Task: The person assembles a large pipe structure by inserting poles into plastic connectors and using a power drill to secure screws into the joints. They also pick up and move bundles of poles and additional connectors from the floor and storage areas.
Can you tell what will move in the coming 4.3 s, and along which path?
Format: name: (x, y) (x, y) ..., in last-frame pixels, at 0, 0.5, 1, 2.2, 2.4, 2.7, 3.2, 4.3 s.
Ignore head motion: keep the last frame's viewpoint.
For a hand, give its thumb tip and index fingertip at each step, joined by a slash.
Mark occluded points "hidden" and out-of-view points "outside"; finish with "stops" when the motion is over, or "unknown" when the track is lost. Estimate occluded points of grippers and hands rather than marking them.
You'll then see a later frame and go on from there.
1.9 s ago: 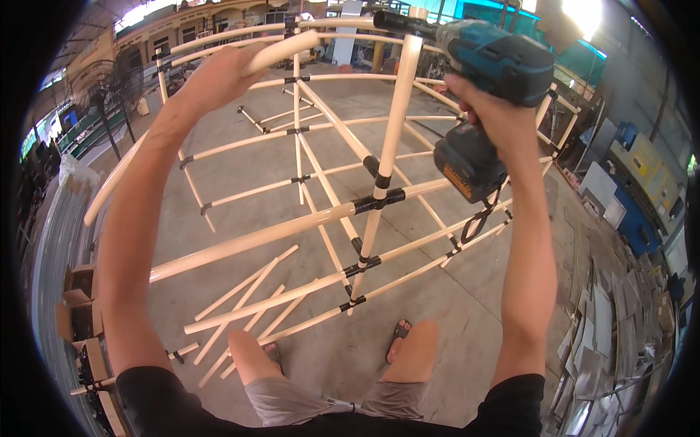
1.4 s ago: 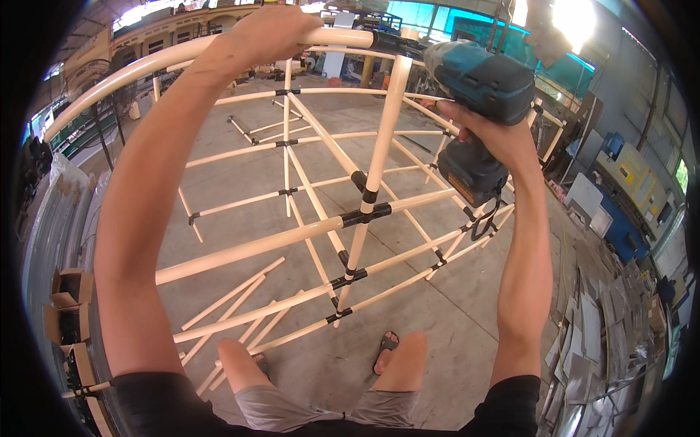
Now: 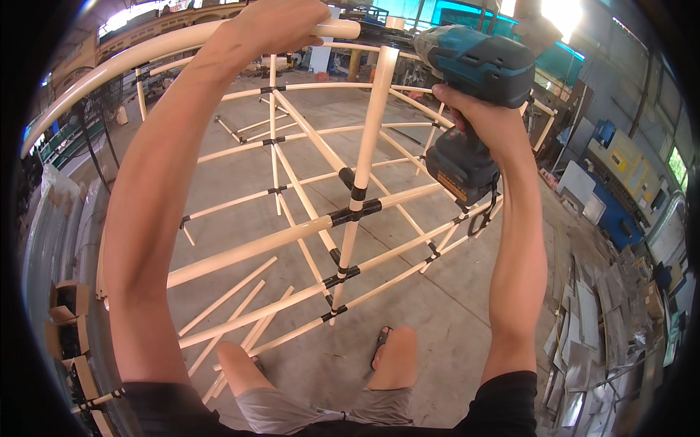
teal cordless drill: (472, 104) (466, 109) (478, 172) (262, 394) (257, 399) (251, 392) (269, 402) (229, 398)
long beige pole with black connectors: (101, 400) (101, 400) (101, 400) (101, 400) (101, 400) (101, 400) (135, 398) (83, 348)
beige crossbar pole: (170, 44) (129, 66) hidden hidden hidden hidden hidden hidden
left hand: (317, 38)/(302, 27) (326, 30)/(336, 5) (133, 280)/(132, 281) (117, 338)/(104, 305) (136, 389)/(128, 376) (161, 419)/(162, 419) (126, 395)/(136, 396) (71, 338)/(85, 351)
right hand: (439, 93)/(450, 101) (441, 93)/(452, 102) (484, 141)/(484, 139) (255, 400)/(260, 390) (255, 407)/(258, 397) (250, 398)/(251, 393) (270, 407)/(269, 397) (226, 398)/(236, 381)

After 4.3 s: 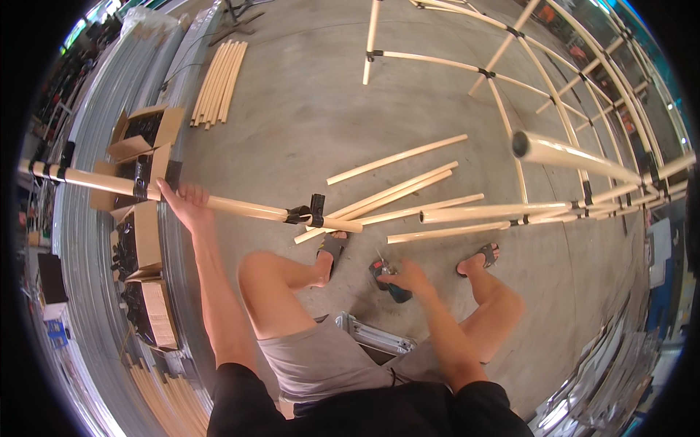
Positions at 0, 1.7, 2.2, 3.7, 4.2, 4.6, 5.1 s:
teal cordless drill: (390, 280) (418, 306) stops
long beige pole with black connectors: (180, 197) (335, 125) (321, 128) (318, 136) (330, 129) (370, 125) (409, 119)
black corner pipe connector: (46, 169) outside outside outside outside outside (413, 33)
left hand: (156, 180)/(181, 200) (376, 204)/(374, 206) (373, 203)/(372, 206) (378, 213)/(382, 203) (384, 213)/(385, 210) (399, 217)/(402, 211) (407, 214)/(408, 208)
right hand: (388, 279)/(404, 259) (382, 290)/(389, 286) (384, 281)/(391, 279) (439, 215)/(425, 210) (435, 208)/(425, 206) (440, 209)/(427, 210) (515, 147)/(540, 108)

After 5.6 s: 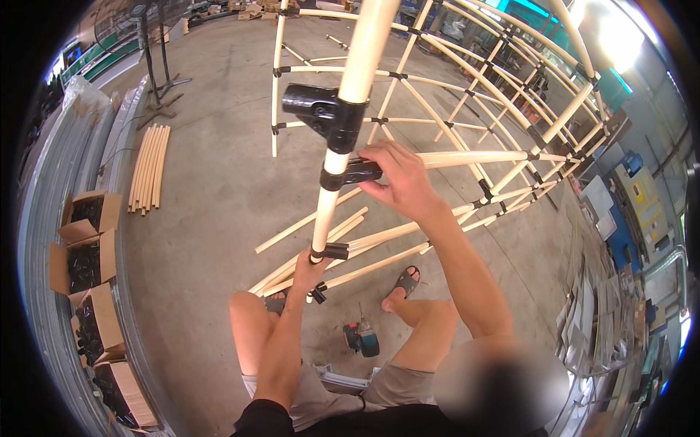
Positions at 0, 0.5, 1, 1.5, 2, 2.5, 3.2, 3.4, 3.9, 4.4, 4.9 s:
long beige pole with black connectors: (334, 175) (334, 166) (334, 163) (337, 157) (340, 142) (348, 123) (353, 80) (347, 81) (336, 86) (328, 80) (349, 69)
beige crossbar pole: (571, 31) (571, 31) (571, 31) (571, 31) (571, 31) (571, 31) (571, 31) (571, 31) (573, 9) (567, 4) outside
black corner pipe connector: (337, 118) (335, 119) (336, 119) (345, 114) (341, 107) (359, 56) outside outside outside outside outside
beige crossbar pole: (454, 158) (459, 158) (458, 157) (467, 157) (480, 157) (489, 159) (504, 161) (565, 161) stops
left hand: (332, 256)/(332, 251) (332, 254)/(331, 250) (335, 255)/(333, 246) (329, 160)/(292, 104) (355, 119)/(329, 82) (381, 68)/(336, 31) outside outside outside unknown
right hand: (363, 184)/(365, 157) (367, 184)/(370, 156) (367, 184)/(368, 157) (368, 183)/(370, 156) (362, 181)/(364, 156) (354, 182)/(357, 155) (352, 184)/(352, 156) (390, 109)/(397, 70) outside outside outside

